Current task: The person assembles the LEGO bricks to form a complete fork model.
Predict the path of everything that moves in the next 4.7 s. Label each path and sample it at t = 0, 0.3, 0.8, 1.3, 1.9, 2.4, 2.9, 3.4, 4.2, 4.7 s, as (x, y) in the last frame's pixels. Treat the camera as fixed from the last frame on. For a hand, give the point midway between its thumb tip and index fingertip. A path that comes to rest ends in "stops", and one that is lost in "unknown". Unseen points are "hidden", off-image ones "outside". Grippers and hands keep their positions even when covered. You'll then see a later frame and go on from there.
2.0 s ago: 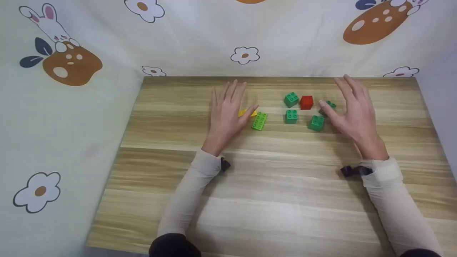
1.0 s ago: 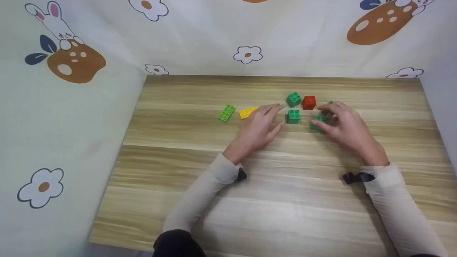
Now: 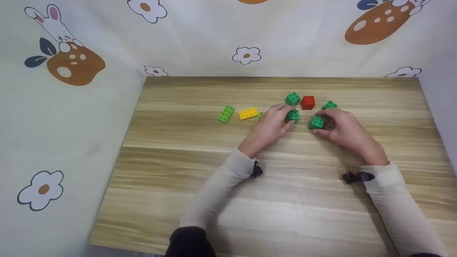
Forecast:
green square LEGO brick: (293, 116) (293, 117) (291, 118) (289, 122) (284, 129) (283, 132) stops
green square LEGO brick: (317, 124) (316, 124) (316, 121) (309, 118) (290, 122) (286, 124) stops
left hand: (292, 117) (290, 118) (289, 119) (286, 124) (280, 128) stops
right hand: (311, 126) (311, 127) (310, 124) (304, 122) (286, 125) (282, 128) stops

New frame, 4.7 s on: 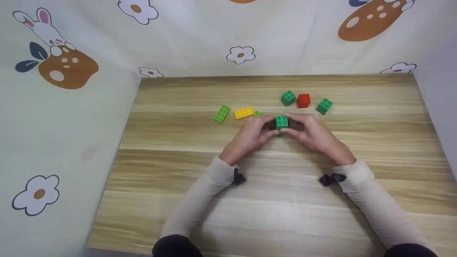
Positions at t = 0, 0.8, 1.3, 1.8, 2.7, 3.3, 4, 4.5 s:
green square LEGO brick: (280, 132) (281, 132) (280, 127) (269, 106) stops
green square LEGO brick: (281, 123) (282, 122) (281, 119) (272, 97) (268, 95) stops
lime green LEGO plate: (221, 114) (221, 114) (221, 114) (221, 114) (221, 114) (222, 113) (240, 114) (255, 124)
lime green LEGO plate: (258, 114) (258, 114) (258, 114) (258, 114) (258, 114) (256, 125) (262, 128) (277, 131)
left hand: (275, 130) (275, 130) (267, 125) (247, 118) (222, 115) (222, 116) (238, 117) (252, 128)
right hand: (278, 127) (278, 128) (278, 124) (269, 102) (263, 118) (255, 127) (260, 131) (275, 135)

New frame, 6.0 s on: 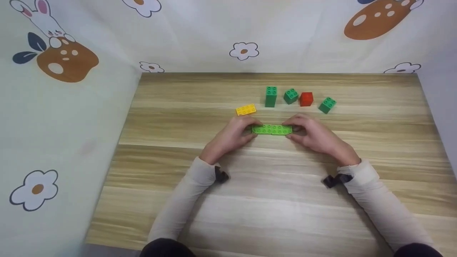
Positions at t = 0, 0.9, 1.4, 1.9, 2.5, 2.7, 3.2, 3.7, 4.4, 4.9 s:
green square LEGO brick: (327, 105) (327, 105) (327, 105) (327, 105) (321, 105) (316, 106) (310, 110) (302, 114) (296, 120) (293, 126)
right hand: (282, 134) (292, 122) (319, 101) (323, 104) (318, 105) (312, 108) (306, 110) (298, 117) (291, 124) (289, 130)

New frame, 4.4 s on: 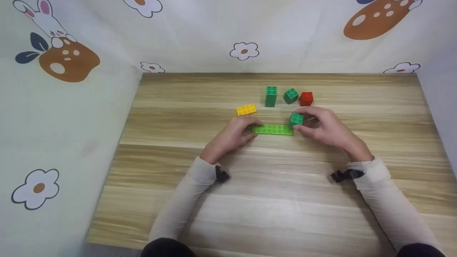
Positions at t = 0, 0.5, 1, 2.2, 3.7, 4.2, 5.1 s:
green square LEGO brick: (296, 120) (293, 126) (292, 126) stops

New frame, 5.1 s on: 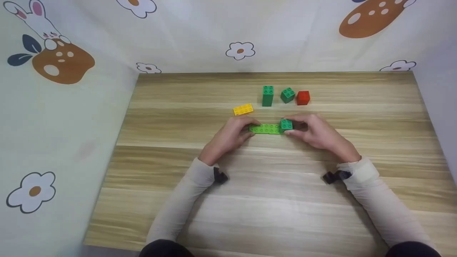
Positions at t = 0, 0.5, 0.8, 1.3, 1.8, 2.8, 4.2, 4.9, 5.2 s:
right hand: (281, 129) (280, 129) (280, 129) (280, 129) (280, 129) (278, 129) (305, 99) (302, 101) (302, 102)

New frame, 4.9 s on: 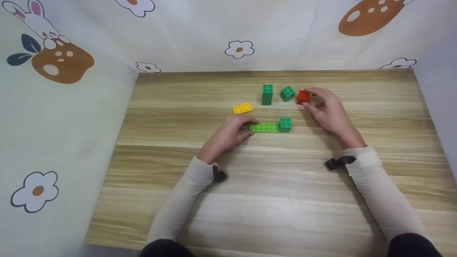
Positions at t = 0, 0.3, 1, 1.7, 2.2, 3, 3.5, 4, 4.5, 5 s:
red square LEGO brick: (303, 97) (303, 98) (303, 100) (297, 99) (291, 102) (278, 111) (272, 118) (271, 123) stops
right hand: (302, 100) (301, 101) (302, 101) (296, 101) (289, 104) (278, 112) (272, 120) (268, 126) stops

